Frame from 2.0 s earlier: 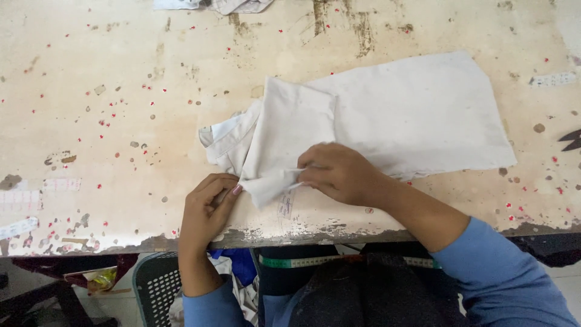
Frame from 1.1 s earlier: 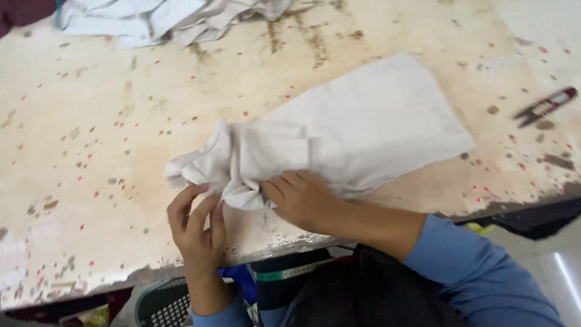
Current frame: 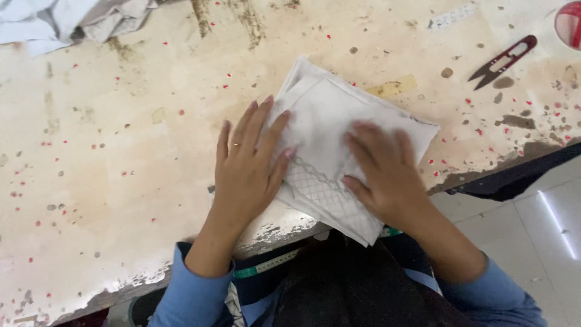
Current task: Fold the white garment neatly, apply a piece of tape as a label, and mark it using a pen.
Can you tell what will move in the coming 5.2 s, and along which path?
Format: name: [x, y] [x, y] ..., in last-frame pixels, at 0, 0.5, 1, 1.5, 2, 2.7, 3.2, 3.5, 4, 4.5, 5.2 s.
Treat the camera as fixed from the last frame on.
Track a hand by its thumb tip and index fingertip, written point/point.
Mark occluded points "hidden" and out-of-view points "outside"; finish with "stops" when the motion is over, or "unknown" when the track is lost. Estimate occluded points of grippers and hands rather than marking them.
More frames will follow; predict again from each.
white embroidered garment: [338, 150] [331, 145] [327, 141] [327, 141] [282, 123] [263, 124] stops
white tape roll with red core: [567, 27] [567, 27] [567, 27] [567, 27] [567, 27] [567, 27] [496, 90] [340, 215] [329, 231] stops
red pen: [577, 29] [577, 29] [577, 29] [577, 29] [577, 29] [489, 40] [414, 93] stops
left hand: [284, 148]/[280, 116] [271, 144]/[263, 111] [344, 219]/[346, 183] [346, 215]/[336, 176] [309, 194]/[287, 150] [236, 190]/[236, 171] [305, 206]/[282, 181] [358, 256]/[333, 180] [350, 263]/[329, 202] [358, 256]/[342, 253] [369, 258]/[346, 249]
right hand: [348, 177]/[348, 135] [410, 154]/[398, 139] [367, 181]/[355, 170] [362, 177]/[348, 157] [466, 100]/[449, 85] [521, 73]/[518, 60] [502, 121]/[517, 116] [362, 230]/[353, 218] [358, 232]/[355, 220] [362, 244]/[351, 219] [365, 237]/[371, 229]

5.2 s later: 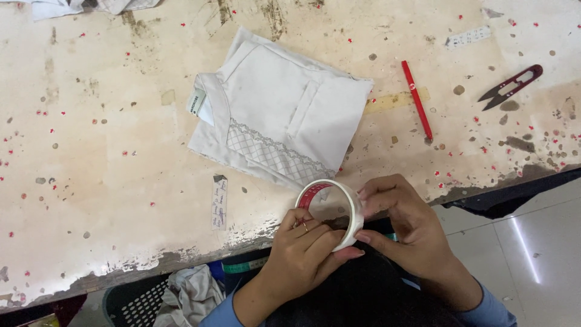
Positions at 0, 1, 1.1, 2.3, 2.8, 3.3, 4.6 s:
white tape roll with red core: [329, 215] [334, 228] [332, 226] [342, 223] [340, 214] [343, 188] [357, 212]
strip of white tape: hidden [366, 200] [356, 196] [404, 229] [417, 220] [412, 202] [369, 173]
left hand: [362, 251]/[340, 241] [351, 255]/[344, 259] [350, 254]/[344, 258] [364, 261]/[359, 232] [368, 241]/[360, 213] [379, 213]/[370, 191] [370, 244]/[373, 195]
right hand: [359, 232]/[366, 225] [379, 201]/[388, 189] [375, 207]/[378, 177] [360, 221]/[359, 221] [361, 211]/[373, 212] [380, 171]/[385, 180] [398, 175]/[354, 154]

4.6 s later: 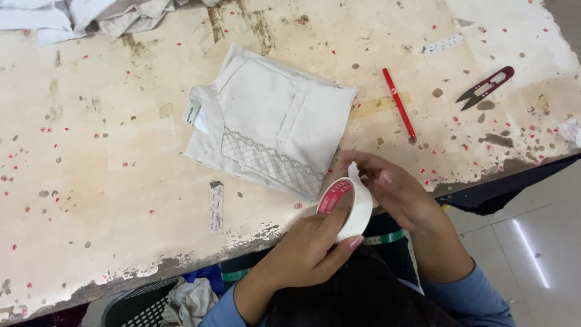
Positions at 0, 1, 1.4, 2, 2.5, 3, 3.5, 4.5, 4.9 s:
white tape roll with red core: [344, 209] [331, 201] [336, 199] [405, 162] [474, 145] stops
red pen: [399, 104] [399, 104] [399, 104] [399, 104] [399, 104] [399, 104] [399, 104] [399, 104] [391, 78]
strip of white tape: [354, 173] [392, 185] [409, 218] [497, 165] [521, 179] [308, 128] [303, 101] [301, 125] [301, 125]
left hand: [358, 239]/[359, 193] [357, 231]/[351, 214] [363, 228]/[359, 209] [411, 192]/[423, 175] [413, 181]/[422, 157] [319, 195]/[305, 157] [322, 179]/[302, 139] [331, 175]/[311, 138] [329, 182]/[316, 147]
right hand: [381, 174]/[343, 158] [372, 201]/[363, 200] [369, 200]/[374, 195] [462, 146]/[459, 149] [453, 174]/[463, 170] [303, 150]/[313, 119] [303, 117]/[320, 98] [382, 113]/[407, 105] [363, 116]/[366, 110]

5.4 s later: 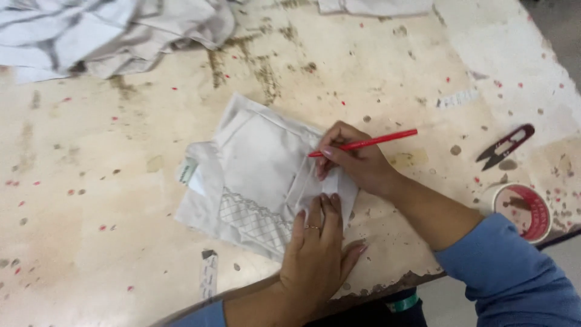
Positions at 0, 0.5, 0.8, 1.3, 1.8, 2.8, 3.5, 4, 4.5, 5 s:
red pen: [365, 143] [399, 146] [363, 147] [359, 153] [357, 155] [364, 164] [368, 158] [369, 164] [381, 154] [380, 151]
left hand: [366, 244]/[334, 196] [374, 248]/[334, 191] [374, 249]/[333, 191] [367, 254]/[330, 192] [370, 256]/[332, 188] [373, 257]/[334, 191] stops
right hand: [322, 152]/[321, 153] [334, 165]/[344, 159] [317, 165]/[344, 176] [316, 170]/[345, 180] [317, 172]/[348, 180] [322, 168]/[346, 183] [324, 165]/[352, 178] [325, 165]/[352, 178] [327, 163]/[355, 176] [327, 159]/[352, 174]

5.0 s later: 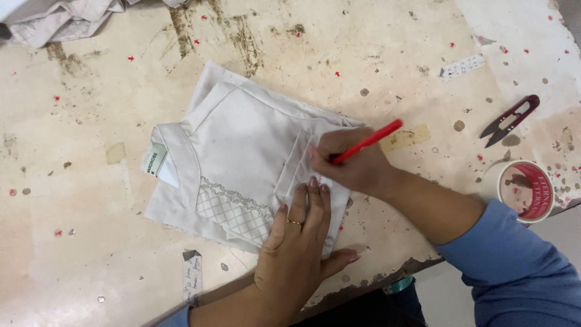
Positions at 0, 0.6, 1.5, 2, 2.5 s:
right hand: [307, 152]/[335, 168] [307, 150]/[337, 162] [312, 145]/[338, 162] [312, 141]/[338, 159] [313, 138]/[339, 155]

